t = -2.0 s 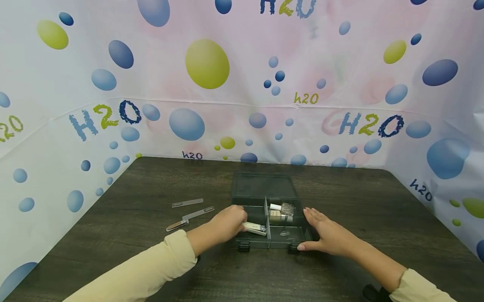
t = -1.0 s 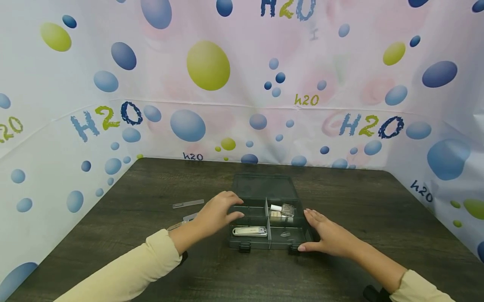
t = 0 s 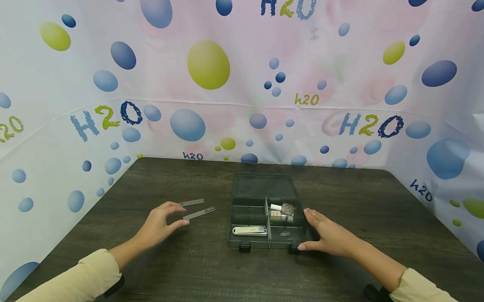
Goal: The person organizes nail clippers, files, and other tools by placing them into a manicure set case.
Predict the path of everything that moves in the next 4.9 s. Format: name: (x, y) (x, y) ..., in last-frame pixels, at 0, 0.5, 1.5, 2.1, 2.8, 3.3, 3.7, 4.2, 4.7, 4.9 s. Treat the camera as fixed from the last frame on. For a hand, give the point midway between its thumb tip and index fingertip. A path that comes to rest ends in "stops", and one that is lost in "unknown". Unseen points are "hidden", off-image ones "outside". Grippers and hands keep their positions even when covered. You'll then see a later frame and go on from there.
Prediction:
small metal nail clipper: (179, 225) (179, 225) (179, 226) (182, 228) (198, 226) (211, 219) (225, 220) (245, 224) (252, 234) (251, 236)
left hand: (186, 218) (176, 226) (174, 231) (176, 233) (192, 232) (205, 226) (220, 227) (240, 230) (246, 238) (245, 238)

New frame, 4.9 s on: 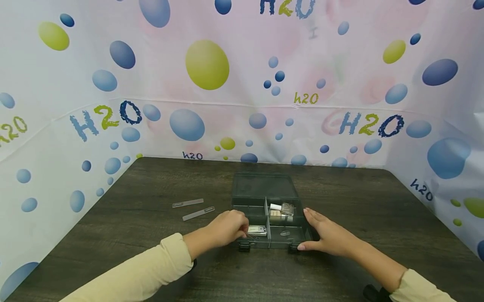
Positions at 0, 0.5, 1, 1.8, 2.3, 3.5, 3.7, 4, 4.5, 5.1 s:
translucent glass nail file: (198, 213) (198, 213) (198, 213) (198, 213) (198, 213) (198, 211) (198, 210) (199, 208) (203, 203) (216, 199)
left hand: (244, 237) (245, 235) (236, 219) (196, 204) (186, 218) (185, 216) (186, 216) (186, 212) (190, 206) (204, 203)

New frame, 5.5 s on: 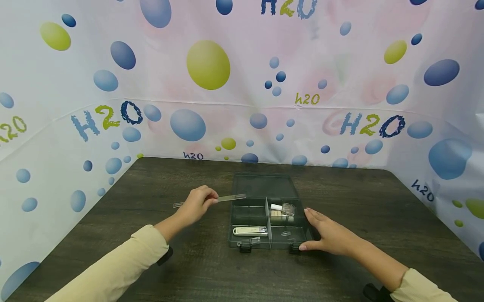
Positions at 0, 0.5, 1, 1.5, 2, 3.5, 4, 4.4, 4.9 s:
translucent glass nail file: (230, 198) (241, 199) (248, 204) (249, 208) stops
translucent glass nail file: (180, 205) (180, 205) (180, 205) (180, 205) (180, 205) (180, 205) (193, 202) stops
left hand: (217, 201) (229, 201) (239, 204) (239, 211) (238, 211) (197, 191) (187, 199) (180, 205) (175, 208)

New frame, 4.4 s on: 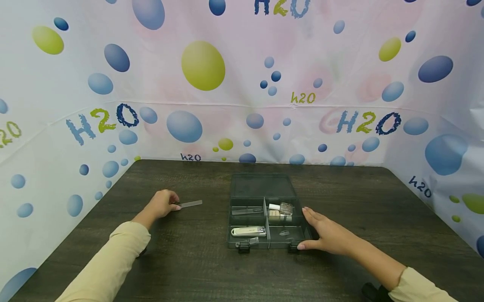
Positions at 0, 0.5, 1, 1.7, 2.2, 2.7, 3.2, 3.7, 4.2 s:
translucent glass nail file: (187, 205) (187, 205) (185, 203) (190, 196) (196, 193) (205, 196) (217, 200) (231, 206) (243, 209)
left hand: (178, 207) (173, 210) (172, 207) (177, 200) (182, 198) (191, 200) (204, 205) (218, 210) (230, 212)

